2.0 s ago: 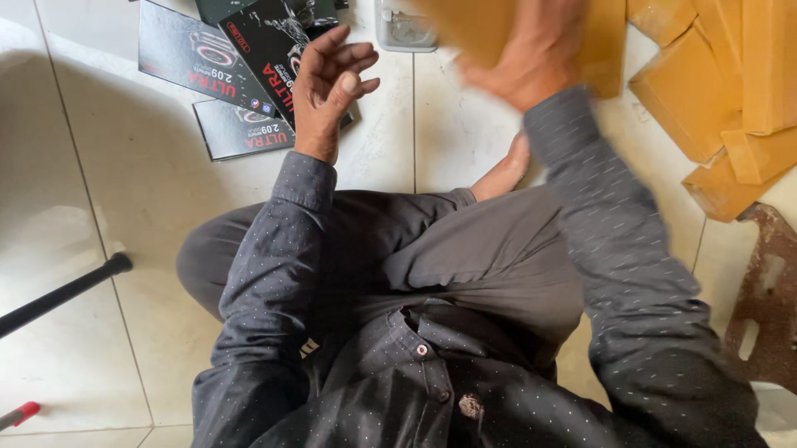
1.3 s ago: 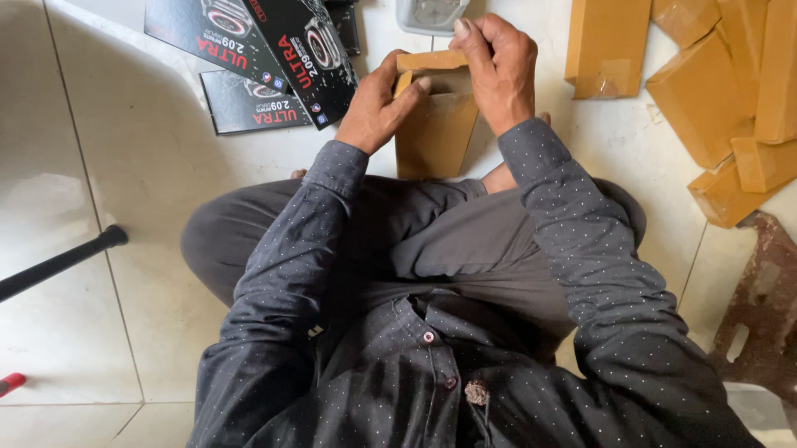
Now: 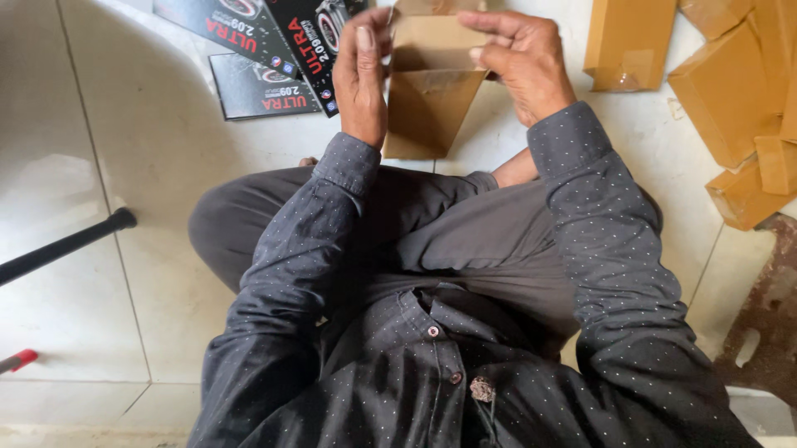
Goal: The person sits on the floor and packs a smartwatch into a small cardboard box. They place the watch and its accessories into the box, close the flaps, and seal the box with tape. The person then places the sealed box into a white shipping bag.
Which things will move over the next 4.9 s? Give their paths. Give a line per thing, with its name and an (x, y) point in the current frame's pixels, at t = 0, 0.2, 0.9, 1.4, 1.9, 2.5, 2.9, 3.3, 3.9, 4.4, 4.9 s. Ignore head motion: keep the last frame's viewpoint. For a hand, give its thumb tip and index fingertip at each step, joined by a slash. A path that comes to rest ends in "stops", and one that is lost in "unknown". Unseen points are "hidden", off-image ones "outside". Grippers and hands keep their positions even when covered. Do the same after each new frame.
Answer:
brown cardboard box with open flap: (430, 87) (455, 76) (463, 78) (461, 86) (458, 88) (455, 86) (452, 88) (452, 87) (493, 52) outside outside
black ULTRA box sleeve: (311, 44) (331, 54) (297, 2) (462, 22) (278, 49) (269, 32) (286, 29) (286, 13) stops
left hand: (365, 39)/(383, 20) (308, 20)/(252, 21) outside (348, 3)/outside (248, 43)/(240, 41) (254, 22)/(245, 20) (253, 18)/(223, 10) (248, 25)/(238, 18) (284, 16)/(290, 12) (304, 11)/(310, 14) (307, 7)/(311, 12)
right hand: (477, 54)/(465, 17) (505, 37)/(499, 4) (507, 37)/(502, 3) (503, 40)/(492, 10) (502, 46)/(486, 16) (498, 42)/(482, 13) (496, 45)/(481, 17) (496, 43)/(479, 16) outside outside (572, 16)/outside

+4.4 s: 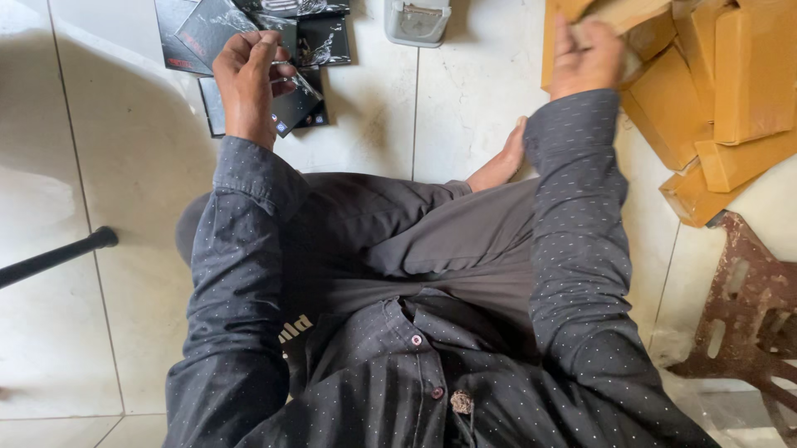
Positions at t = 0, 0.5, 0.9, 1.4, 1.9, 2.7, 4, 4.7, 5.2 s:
brown cardboard box with open flap: (610, 17) (542, 36) stops
black ULTRA box sleeve: (243, 56) (243, 56) (243, 56) (243, 56) (243, 56) (264, 76) (202, 27) stops
taped brown cardboard box: (753, 75) (753, 75) (753, 75) (753, 75) outside (614, 30) stops
left hand: (267, 38)/(273, 41) (268, 34)/(273, 39) (283, 48)/(287, 53) (293, 51)/(296, 52) (272, 67)/(270, 68) (251, 22)/(187, 24) (357, 66)/(361, 65) (371, 83)/(368, 80) (380, 89)/(342, 40)
right hand: (592, 27)/(595, 26) (522, 44)/outside (570, 5)/outside (610, 29)/outside outside (551, 43)/(550, 24) (373, 103)/(431, 38) (379, 102)/(404, 46) (392, 97)/(364, 67)

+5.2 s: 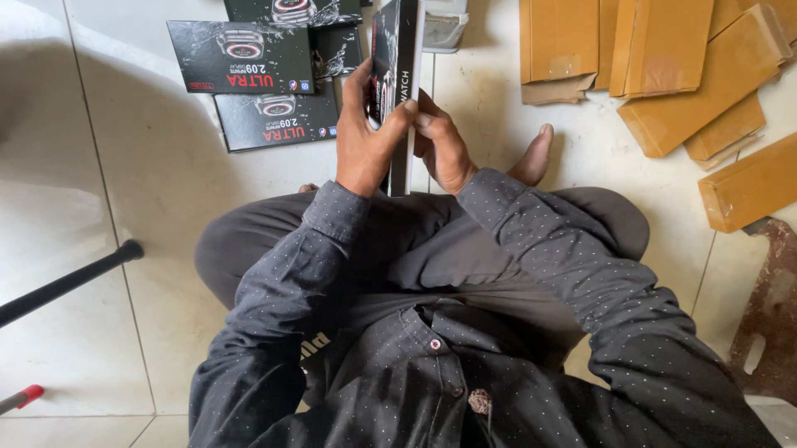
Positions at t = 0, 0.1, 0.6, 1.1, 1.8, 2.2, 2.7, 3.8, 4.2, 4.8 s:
black ULTRA watch box lid: (392, 77) (390, 79) (361, 78) (288, 77) (279, 119) stops
white watch box tray: (416, 85) (411, 87) (404, 85) (415, 92) (437, 75) (397, 115) (373, 92) (377, 84) (375, 84) (391, 99)
smartwatch body: hidden hidden (408, 147) (426, 135) (383, 112) (350, 112) (341, 46) hidden hidden (482, 93)
white charging cable: hidden hidden (397, 92) (425, 86) (438, 91) (405, 141) (384, 127) (436, 112) (430, 99) (430, 99)
black ribbed watch strap: hidden hidden (376, 88) (395, 86) (423, 49) (407, 101) (396, 93) (422, 95) (427, 76) (427, 76)
left hand: (408, 107)/(370, 62) (403, 101)/(366, 57) (365, 89)/(345, 51) (310, 63)/(234, 55) (342, 66)/(360, 79) (307, 43)/(360, 53) (311, 68)/(391, 52) (344, 66)/(371, 62) (361, 89)/(365, 83) (367, 103)/(347, 96)
right hand: (419, 114)/(391, 86) (416, 111)/(392, 85) (442, 86)/(409, 90) (443, 81)/(423, 78) (534, 40)/(539, 14) (433, 107)/(442, 111) (425, 101)/(428, 105) (458, 59)/(430, 44) (472, 47)/(468, 33) (481, 60)/(470, 78)

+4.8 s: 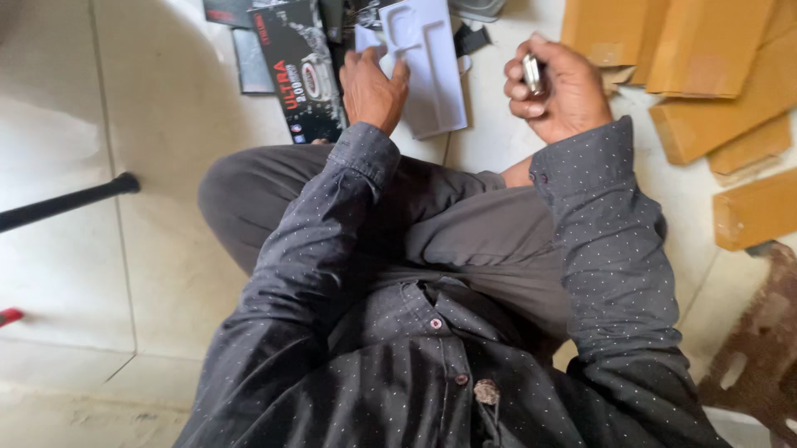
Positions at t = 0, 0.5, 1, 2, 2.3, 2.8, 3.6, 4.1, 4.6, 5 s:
black ULTRA watch box lid: (300, 75) (320, 40) (348, 51) (377, 28) (396, 68) (377, 69) stops
smartwatch body: (533, 73) (541, 53) (540, 58) (541, 38) (563, 36) (558, 49) (538, 59) (531, 58) (530, 56) (485, 56)
folded white paper leaflet: (367, 40) (367, 40) (367, 40) (367, 40) (367, 40) (420, 69) (418, 69) stops
left hand: (400, 65)/(378, 54) (349, 57)/(259, 13) (386, 92)/(351, 92) (385, 54)/(311, 9) (407, 49)/(353, 4) (421, 141)/(412, 132) (410, 138)/(398, 137) stops
right hand: (541, 35)/(523, 54) (574, 24)/(544, 29) (586, 26)/(548, 34) (617, 16)/outside outside/(565, 13) outside (613, 13)/outside (610, 13)/outside (589, 6)/(515, 38) (548, 20)/(484, 39)

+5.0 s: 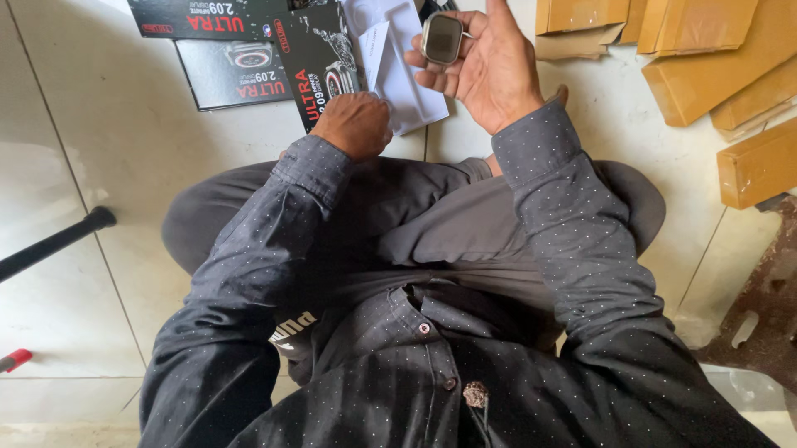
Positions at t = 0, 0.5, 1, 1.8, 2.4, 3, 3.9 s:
white watch box tray: (397, 62) (397, 62) (397, 62) (397, 62) (397, 62) (410, 61) (432, 106)
smartwatch body: (442, 40) (452, 32) (442, 47) (402, 30) (465, 30) (487, 37) (446, 28)
folded white paper leaflet: (375, 56) (377, 59) hidden hidden (380, 60) (375, 39) (389, 62)
left hand: (383, 130)/(372, 128) (388, 132)/(378, 123) (385, 35)/(402, 54) (358, 25)/outside (344, 38)/(346, 28) (384, 66)/(342, 31) (408, 69)/(409, 63)
right hand: outside/(439, 21) outside outside/(433, 12) (495, 14)/(420, 6) outside outside/(471, 5) (468, 11)/outside

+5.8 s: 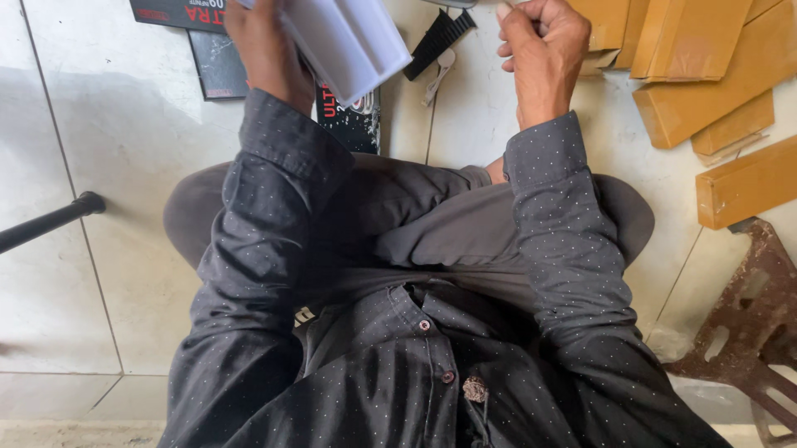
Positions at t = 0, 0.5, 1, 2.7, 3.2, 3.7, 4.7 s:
white watch box tray: (345, 40) (348, 38) (351, 36) hidden hidden (338, 33) (414, 50)
white charging cable: (438, 75) (443, 71) (469, 61) hidden hidden (348, 35) (420, 79)
black ribbed watch strap: (430, 45) (430, 45) (430, 45) (430, 45) (459, 55) (463, 23) (446, 42)
right hand: (506, 14)/(505, 21) (440, 71)/(466, 50) (462, 67)/(475, 62) (454, 38)/(468, 32) (475, 49)/(479, 37) (471, 51)/(482, 44) (453, 42)/(473, 45)

